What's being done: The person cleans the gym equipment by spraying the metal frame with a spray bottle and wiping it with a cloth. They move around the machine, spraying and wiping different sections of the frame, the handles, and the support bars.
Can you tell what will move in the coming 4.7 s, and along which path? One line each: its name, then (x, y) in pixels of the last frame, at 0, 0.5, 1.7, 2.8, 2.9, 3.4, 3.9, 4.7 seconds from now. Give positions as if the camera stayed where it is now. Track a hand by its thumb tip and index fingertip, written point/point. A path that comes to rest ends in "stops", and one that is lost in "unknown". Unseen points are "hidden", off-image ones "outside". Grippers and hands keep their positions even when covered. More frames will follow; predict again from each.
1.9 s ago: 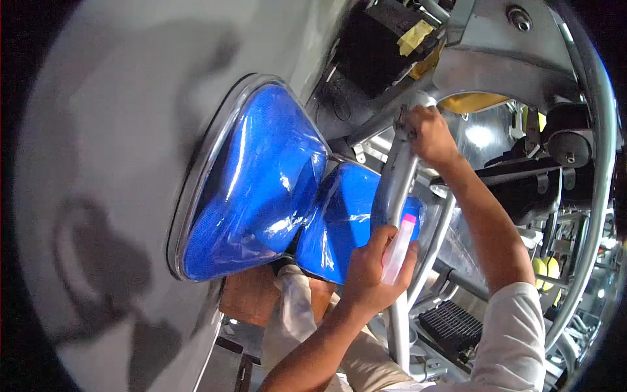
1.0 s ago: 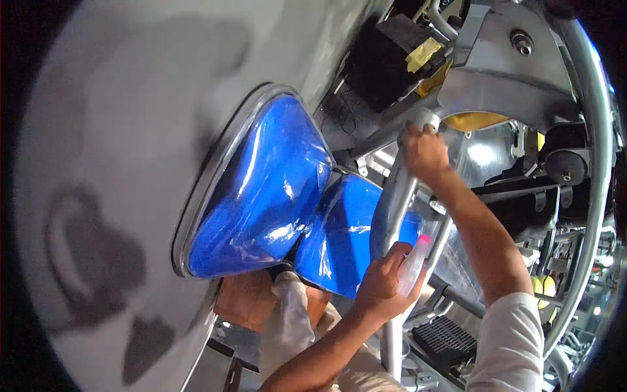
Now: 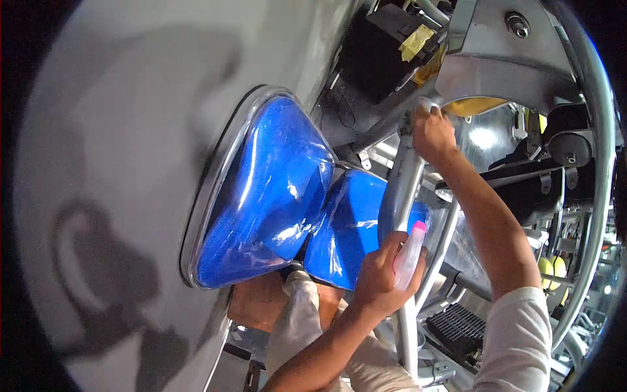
clear spray bottle with pink nozzle: (409, 259) (389, 259) (385, 262) (395, 256) (405, 258) (398, 253) (406, 258) (413, 276)
small grey cleaning cloth: (415, 118) (412, 93) (413, 117) (433, 129) (435, 128) (434, 126) (437, 127) (428, 109)
left hand: (423, 254)/(410, 239) (408, 249)/(393, 238) (406, 251)/(391, 242) (414, 247)/(402, 236) (421, 249)/(411, 237) (415, 245)/(405, 234) (421, 248)/(412, 234) (429, 267)/(417, 253)
right hand: (415, 125)/(419, 121) (405, 104)/(408, 103) (410, 121)/(415, 119) (440, 135)/(435, 119) (441, 131)/(436, 117) (433, 128)/(437, 121) (438, 126)/(441, 122) (427, 111)/(428, 105)

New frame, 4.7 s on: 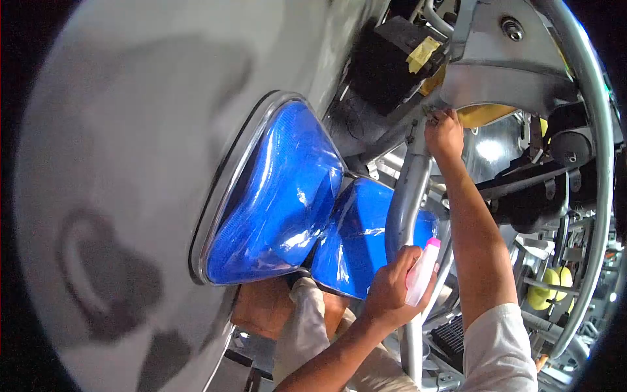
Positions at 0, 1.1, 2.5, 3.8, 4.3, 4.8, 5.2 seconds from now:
clear spray bottle with pink nozzle: (420, 275) (424, 257) (412, 279) (416, 265) (410, 248) (407, 244) (412, 241)
small grey cleaning cloth: (434, 118) (434, 120) (448, 141) (450, 143) (451, 135) (450, 136) (447, 154)
left hand: (435, 267)/(424, 253) (434, 253)/(426, 238) (423, 276)/(416, 260) (429, 257)/(423, 246) (427, 243)/(416, 230) (416, 244)/(412, 239) (416, 242)/(411, 236)
right hand: (433, 120)/(434, 114) (441, 122)/(436, 115) (442, 137)/(443, 136) (444, 136)/(442, 134) (445, 131)/(445, 129) (447, 131)/(447, 128) (441, 144)/(443, 146)

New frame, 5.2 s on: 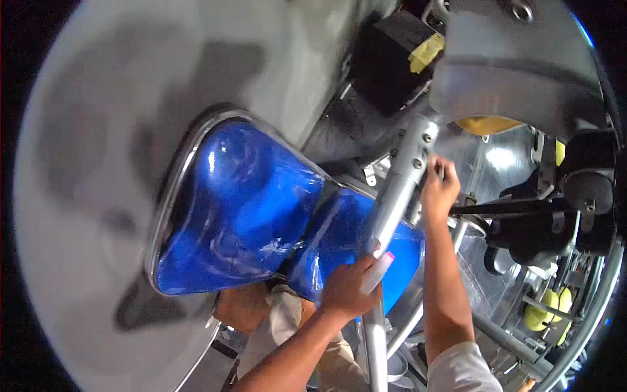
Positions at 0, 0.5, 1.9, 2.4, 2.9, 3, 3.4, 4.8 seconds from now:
small grey cleaning cloth: (437, 172) (442, 159) (442, 147) (445, 141) (445, 142) (434, 168) (444, 140) (444, 149)
left hand: (379, 275)/(375, 268) (379, 281)/(377, 264) (378, 280)/(379, 270) (379, 282)/(379, 267) (382, 280)/(380, 268) (379, 281)/(378, 268) (381, 281)/(381, 265) (380, 292)/(377, 264)
right hand: (431, 160)/(432, 162) (435, 153)/(436, 151) (434, 139)/(437, 138) (440, 141)/(442, 133) (438, 134)/(440, 131) (430, 163)/(432, 161) (439, 132)/(440, 131) (436, 143)/(439, 140)

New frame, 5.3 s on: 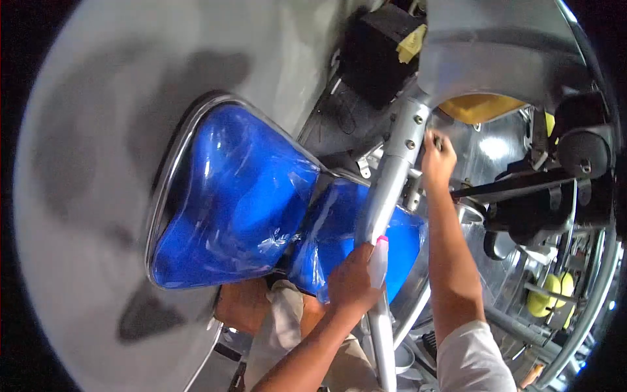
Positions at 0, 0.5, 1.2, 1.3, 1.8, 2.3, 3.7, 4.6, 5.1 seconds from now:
small grey cleaning cloth: (436, 142) (424, 157) (431, 146) (435, 124) (434, 131) (433, 142) (434, 130) (415, 188) (421, 171)
left hand: (380, 272)/(373, 250) (379, 276)/(373, 248) (382, 273)/(375, 251) (382, 273)/(376, 252) (380, 275)/(374, 251) (381, 269)/(371, 251) (378, 262)/(371, 255) (382, 258)/(373, 256) (384, 259)/(373, 252)
right hand: (428, 134)/(427, 135) (419, 153)/(421, 151) (425, 139)/(425, 137) (428, 120)/(428, 115) (426, 128)/(426, 126) (425, 136)/(424, 137) (428, 124)/(428, 122) (410, 180)/(412, 175) (417, 159)/(419, 157)

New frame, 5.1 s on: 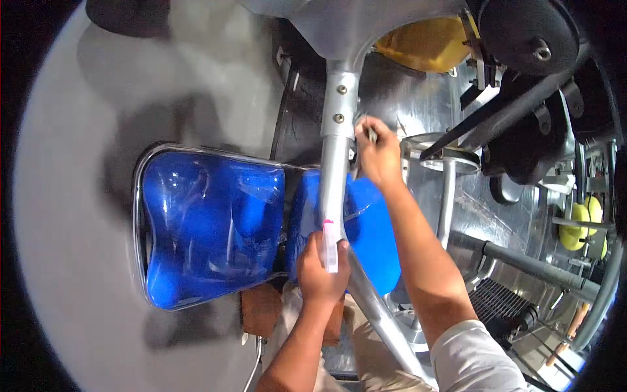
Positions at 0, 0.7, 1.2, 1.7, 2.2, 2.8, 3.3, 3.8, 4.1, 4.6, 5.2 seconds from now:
clear spray bottle with pink nozzle: (330, 248) (307, 249) (306, 273) (338, 280) (347, 288) (319, 306) (288, 305) (304, 300) (261, 279) (263, 304) (282, 386)
small grey cleaning cloth: (365, 139) (362, 124) (359, 94) (356, 115) (370, 100) (363, 118) (371, 144) (364, 201) (338, 170) (347, 282) (364, 296)
left hand: (344, 243)/(332, 238) (336, 238)/(322, 233) (330, 262)/(319, 257) (349, 276)/(342, 258) (354, 287)/(352, 258) (336, 298)/(327, 277) (309, 297)/(297, 275) (331, 289)/(321, 280) (285, 261)/(277, 258) (286, 289)/(276, 285) (302, 372)/(295, 373)
right hand: (357, 129)/(359, 125) (361, 128)/(359, 114) (354, 100)/(354, 90) (350, 113)/(349, 103) (358, 97)/(362, 92) (354, 114)/(354, 108) (361, 139)/(363, 138) (360, 198)/(354, 192) (340, 178)/(336, 156) (357, 301)/(342, 285) (371, 318)/(360, 306)

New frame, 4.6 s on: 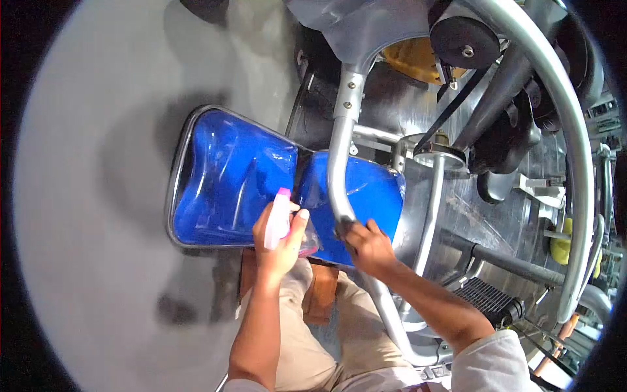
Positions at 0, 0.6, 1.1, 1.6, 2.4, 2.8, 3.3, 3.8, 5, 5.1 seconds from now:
clear spray bottle with pink nozzle: (282, 225) (285, 312) (299, 321) (272, 364) outside outside outside outside outside outside
small grey cleaning cloth: (346, 232) (359, 252) (343, 190) (346, 201) (374, 351) outside outside outside outside outside
left hand: (303, 213)/(295, 210) (305, 296)/(298, 298) (319, 310)/(309, 308) (286, 354)/(277, 352) outside outside outside outside outside outside
right hand: (353, 251)/(342, 234) (364, 274)/(355, 260) (347, 194)/(341, 185) (319, 210)/(324, 203) (366, 364)/(369, 358) outside outside outside outside outside

